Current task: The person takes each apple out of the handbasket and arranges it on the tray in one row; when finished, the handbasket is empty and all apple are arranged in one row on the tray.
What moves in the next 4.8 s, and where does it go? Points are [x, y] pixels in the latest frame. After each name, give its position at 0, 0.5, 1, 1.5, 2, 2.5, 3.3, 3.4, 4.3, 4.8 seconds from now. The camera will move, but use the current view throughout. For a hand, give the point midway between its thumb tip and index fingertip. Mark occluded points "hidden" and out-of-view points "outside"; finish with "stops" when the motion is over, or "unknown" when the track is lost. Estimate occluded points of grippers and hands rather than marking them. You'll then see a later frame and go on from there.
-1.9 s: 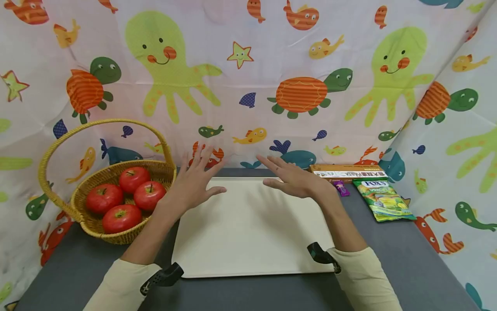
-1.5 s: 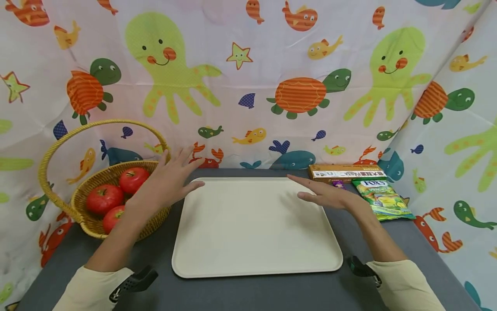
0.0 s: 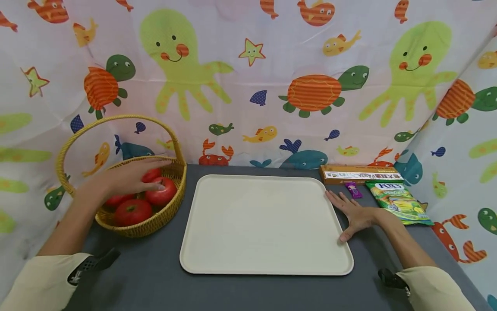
red apple: [161, 192] [161, 192] [161, 190] [163, 191] [163, 188] [163, 175] [170, 167] [172, 167] [221, 167] [263, 173]
left hand: [172, 176] [172, 186] [170, 190] [170, 190] [171, 189] [171, 171] [179, 162] [181, 161] [229, 163] [270, 170]

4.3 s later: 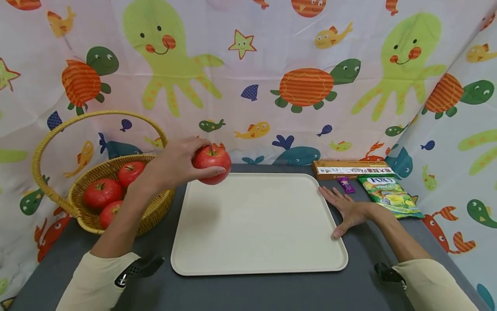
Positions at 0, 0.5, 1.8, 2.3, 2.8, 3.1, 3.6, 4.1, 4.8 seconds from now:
red apple: [212, 164] [256, 169] [321, 200] stops
left hand: [220, 159] [263, 166] [323, 195] [323, 195] [313, 192] [308, 185] [301, 182] [263, 169] [204, 143]

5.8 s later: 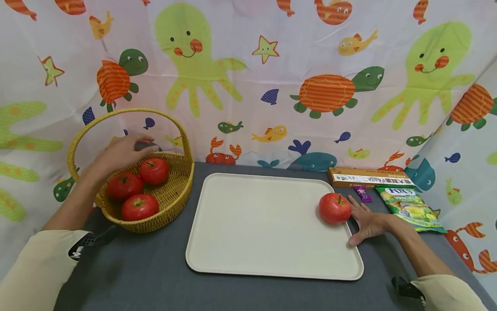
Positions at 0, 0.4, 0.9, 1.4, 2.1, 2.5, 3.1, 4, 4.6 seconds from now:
red apple: [154, 172] [154, 172] [156, 170] [158, 169] [165, 160] [168, 164] [179, 169] [225, 182] [273, 197]
left hand: [161, 145] [156, 160] [161, 167] [166, 166] [172, 158] [174, 160] [187, 165] [229, 180] [276, 194]

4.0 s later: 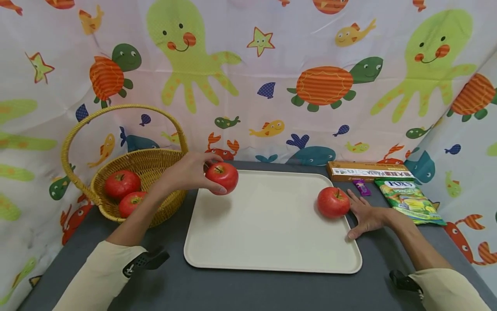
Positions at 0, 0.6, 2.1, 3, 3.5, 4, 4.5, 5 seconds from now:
red apple: [221, 178] [270, 192] [297, 198] stops
left hand: [226, 176] [273, 190] [301, 195] [293, 177] [280, 172] [258, 164] [216, 163] [170, 171]

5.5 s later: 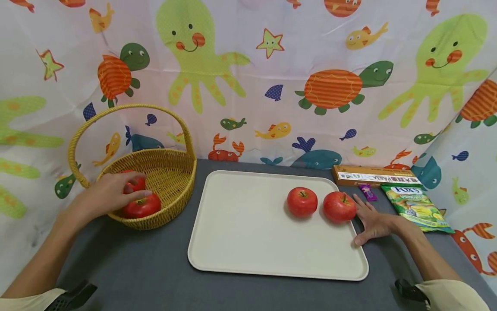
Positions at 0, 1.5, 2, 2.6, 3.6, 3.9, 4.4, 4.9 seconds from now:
red apple: [142, 206] [151, 186] [166, 182] [206, 177] [260, 193] [268, 201] stops
left hand: [153, 187] [160, 183] [175, 178] [213, 173] [266, 191] [274, 197] [279, 199] [278, 198]

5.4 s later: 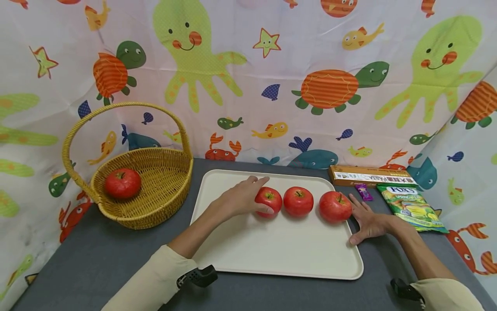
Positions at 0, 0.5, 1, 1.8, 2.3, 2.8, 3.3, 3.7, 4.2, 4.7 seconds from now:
red apple: [123, 184] [123, 184] [123, 184] [123, 184] [123, 184] [123, 184] [123, 184] [126, 183] [129, 183] [133, 182]
left hand: [272, 194] [265, 184] [251, 174] [203, 151] [169, 148] [144, 159] [142, 166] [140, 172] [137, 182] [138, 181]

